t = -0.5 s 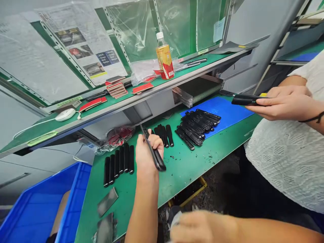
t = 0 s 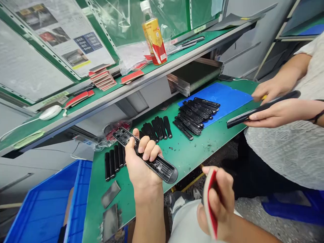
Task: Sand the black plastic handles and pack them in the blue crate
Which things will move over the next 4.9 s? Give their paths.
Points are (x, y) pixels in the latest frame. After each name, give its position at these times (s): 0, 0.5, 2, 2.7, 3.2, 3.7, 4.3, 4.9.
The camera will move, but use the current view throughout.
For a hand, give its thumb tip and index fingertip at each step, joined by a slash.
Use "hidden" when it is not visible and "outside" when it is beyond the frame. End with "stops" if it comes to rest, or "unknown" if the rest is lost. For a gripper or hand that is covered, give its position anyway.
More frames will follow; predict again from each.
red-backed sanding pad: (210, 202) hidden (190, 168) (204, 173) (201, 172) (197, 170) (185, 154) (185, 185)
black plastic handle: (146, 155) (145, 166) (140, 158) (154, 156) (154, 157) (148, 158) (137, 158) (150, 163)
left hand: (134, 138)/(135, 132) (132, 135)/(133, 129) (142, 137)/(136, 143) (144, 134)/(149, 127) (142, 136)/(146, 131) (135, 138)/(139, 132) (129, 137)/(134, 126) (139, 136)/(145, 136)

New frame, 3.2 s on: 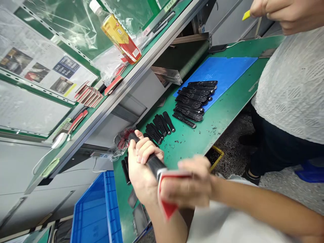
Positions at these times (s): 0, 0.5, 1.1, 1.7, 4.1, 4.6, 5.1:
red-backed sanding pad: (190, 162) (182, 162) (177, 146) (173, 179) (173, 185) (181, 162) (190, 162)
black plastic handle: (149, 157) (144, 159) (132, 163) (144, 164) (169, 153) stops
left hand: (133, 140)/(132, 135) (128, 144)/(127, 137) (120, 144)/(119, 134) (128, 141)/(132, 140) (164, 146)/(174, 143) unknown

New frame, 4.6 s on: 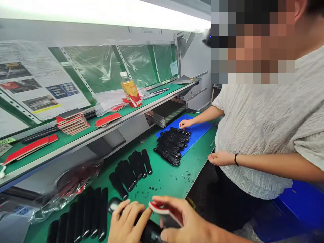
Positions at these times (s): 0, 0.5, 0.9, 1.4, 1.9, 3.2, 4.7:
red-backed sanding pad: (166, 215) (173, 216) outside (167, 163) (171, 228) outside (160, 189)
black plastic handle: (150, 205) (149, 205) (148, 205) outside (146, 198) (120, 209) (131, 203)
right hand: outside/(154, 199) (159, 241)/(159, 197) outside (171, 166)/(161, 162) (159, 234)/(162, 205) outside (154, 194)/(169, 191)

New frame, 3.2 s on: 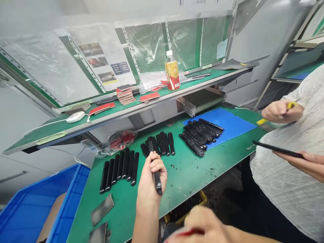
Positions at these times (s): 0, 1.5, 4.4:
red-backed sanding pad: (182, 235) (194, 166) (165, 204)
black plastic handle: (155, 169) (164, 168) (155, 177)
left hand: (153, 156)/(154, 154) (158, 150)/(159, 150) (143, 157)/(141, 168)
right hand: outside (189, 168)/(203, 172) (175, 185)/(175, 184)

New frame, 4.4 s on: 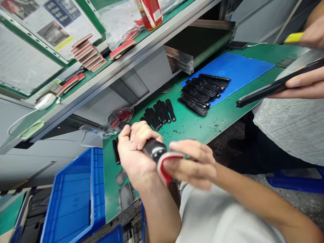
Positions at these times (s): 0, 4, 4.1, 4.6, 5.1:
red-backed sanding pad: (168, 167) hidden hidden hidden (166, 111)
black plastic handle: (149, 146) (141, 138) stops
black plastic handle: hidden hidden hidden (150, 171) (162, 183)

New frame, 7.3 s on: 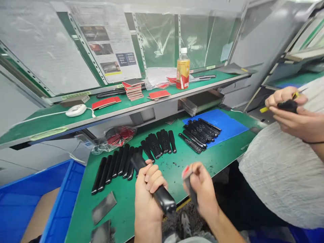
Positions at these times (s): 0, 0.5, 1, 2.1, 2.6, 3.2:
red-backed sanding pad: (189, 184) (193, 190) (139, 241) (151, 203) (191, 180) (210, 172)
black plastic handle: (153, 184) (153, 189) (141, 175) (124, 180) (154, 147) (158, 138)
left hand: (153, 163)/(148, 161) (146, 166)/(152, 176) (136, 159)/(137, 167) (119, 168)/(125, 159) (152, 140)/(149, 142) (165, 136)/(163, 132)
right hand: (182, 171)/(188, 173) (199, 189)/(187, 173) (148, 240)/(139, 234) (221, 140)/(210, 145) (233, 137)/(228, 140) (240, 138)/(231, 138)

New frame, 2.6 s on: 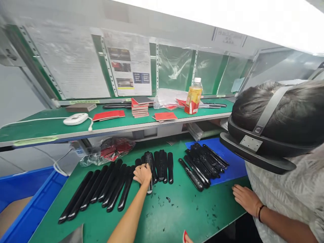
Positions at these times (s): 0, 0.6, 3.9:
red-backed sanding pad: (186, 237) (214, 234) outside
black plastic handle: (149, 172) (156, 163) hidden
left hand: (148, 164)/(145, 165) (164, 161)/(162, 156) (111, 198)/(118, 195)
right hand: (246, 186)/(240, 188) (256, 190)/(244, 187) outside/(176, 240)

